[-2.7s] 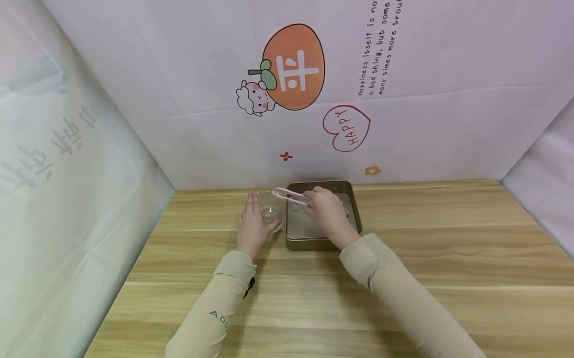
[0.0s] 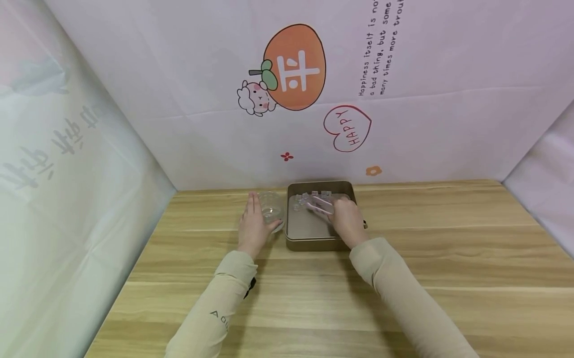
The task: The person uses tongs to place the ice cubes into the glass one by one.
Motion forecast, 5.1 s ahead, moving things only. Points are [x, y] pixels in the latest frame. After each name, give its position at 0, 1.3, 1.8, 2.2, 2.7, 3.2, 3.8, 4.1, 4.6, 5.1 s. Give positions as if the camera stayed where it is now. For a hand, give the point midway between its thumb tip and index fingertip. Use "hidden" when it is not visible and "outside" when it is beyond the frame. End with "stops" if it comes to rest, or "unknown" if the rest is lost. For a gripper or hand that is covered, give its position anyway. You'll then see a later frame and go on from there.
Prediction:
pink tongs: [321, 206] [325, 206] [327, 197] [316, 191] [296, 202] [292, 206] [294, 206] [293, 205] [293, 204] [309, 195]
clear ice cube: [311, 202] [313, 202] [313, 193] [301, 186] [278, 196] [275, 202] [276, 202] [273, 214] hidden hidden
right hand: [338, 214] [339, 213] [340, 203] [330, 199] [308, 205] [307, 210] [307, 211] [307, 211] [309, 209] [322, 202]

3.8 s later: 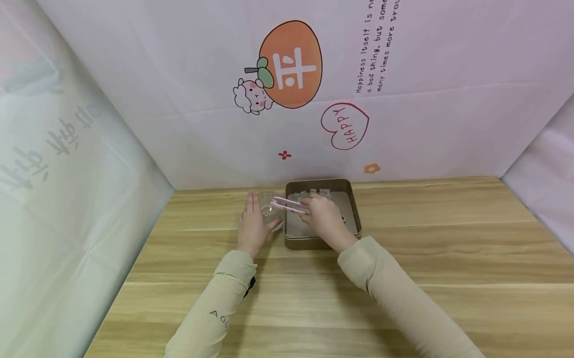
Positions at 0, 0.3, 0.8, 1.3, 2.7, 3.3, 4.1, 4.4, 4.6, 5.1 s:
pink tongs: [291, 205] [291, 204] [291, 203] [306, 193] [311, 205] [313, 205] [317, 190] [307, 191] [299, 196] [289, 205]
clear ice cube: [274, 201] [271, 213] hidden hidden hidden hidden hidden hidden hidden hidden
clear ice cube: hidden hidden hidden [301, 203] [300, 201] [300, 201] [301, 184] [290, 185] [281, 190] [272, 200]
right hand: [305, 210] [305, 210] [307, 207] [320, 200] [324, 215] [327, 214] [330, 197] [321, 199] [314, 202] [304, 211]

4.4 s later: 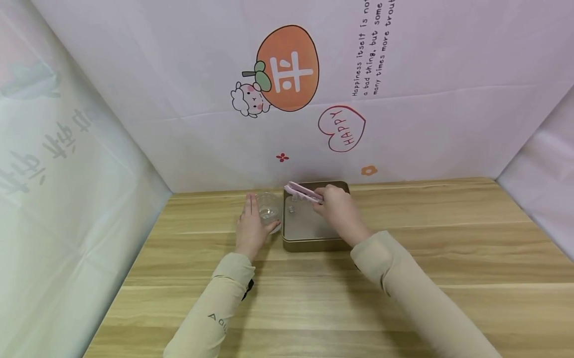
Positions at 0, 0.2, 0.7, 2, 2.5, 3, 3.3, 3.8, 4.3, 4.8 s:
pink tongs: [305, 193] [297, 198] [287, 207] [286, 205] [307, 188] [324, 189] [324, 197] [310, 203] [304, 209] [303, 212]
clear ice cube: [288, 187] [279, 192] [270, 202] [268, 215] hidden hidden hidden hidden hidden hidden
right hand: [319, 201] [311, 203] [302, 213] [302, 211] [323, 195] [339, 197] [338, 203] [325, 209] [318, 215] [316, 216]

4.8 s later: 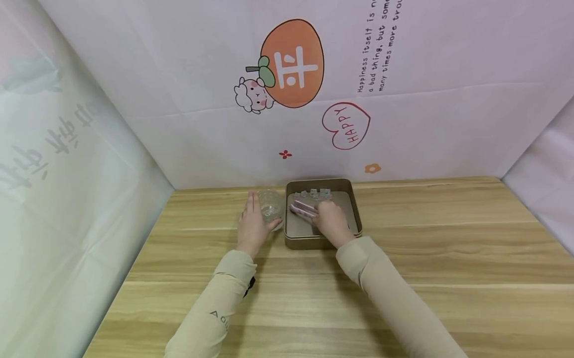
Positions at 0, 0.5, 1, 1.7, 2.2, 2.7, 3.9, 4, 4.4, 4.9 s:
pink tongs: [306, 210] [307, 209] [311, 203] [308, 194] [291, 202] [289, 207] [307, 189] [312, 188] [325, 193] [328, 201]
clear ice cube: [293, 206] [294, 205] [299, 199] [291, 187] [274, 197] [272, 202] [270, 213] hidden hidden hidden
right hand: [319, 214] [320, 214] [325, 211] [321, 200] [306, 208] [304, 212] [321, 195] [326, 194] [339, 200] [343, 210]

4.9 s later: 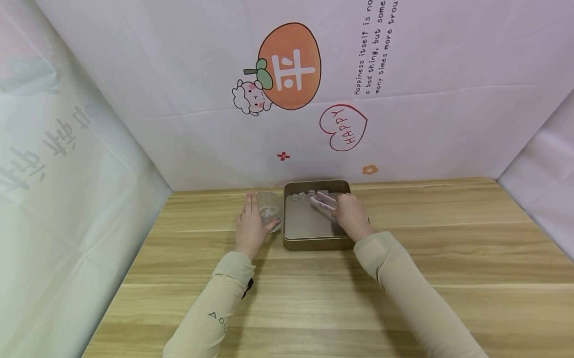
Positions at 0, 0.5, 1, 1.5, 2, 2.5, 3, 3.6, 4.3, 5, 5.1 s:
pink tongs: [326, 202] [328, 205] [330, 204] [330, 204] [329, 195] [302, 194] [286, 207] [289, 207] [294, 198] [325, 201] [327, 201]
clear ice cube: [316, 201] [317, 201] [319, 201] [319, 201] [316, 191] [285, 188] [269, 203] [272, 203] [268, 213] hidden hidden
right hand: [341, 211] [344, 213] [346, 213] [347, 212] [343, 203] [317, 200] [301, 212] [302, 212] [310, 204] [341, 211] [343, 211]

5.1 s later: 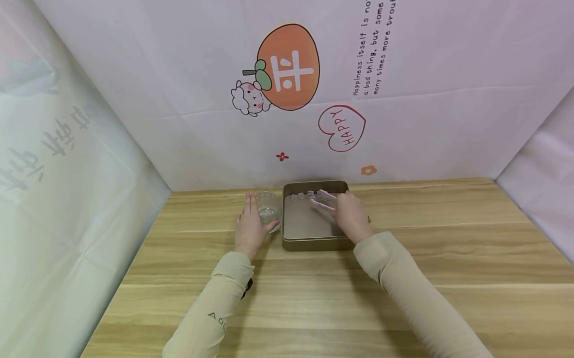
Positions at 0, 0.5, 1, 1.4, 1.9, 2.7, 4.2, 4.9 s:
pink tongs: [326, 201] [328, 203] [328, 203] [326, 205] [328, 205] [314, 191] [287, 207] [302, 192]
clear ice cube: hidden [319, 200] [319, 200] [317, 201] [318, 201] [300, 185] [268, 211] [268, 211]
right hand: [341, 211] [346, 212] [345, 212] [343, 214] [345, 213] [329, 198] [302, 212] [318, 199]

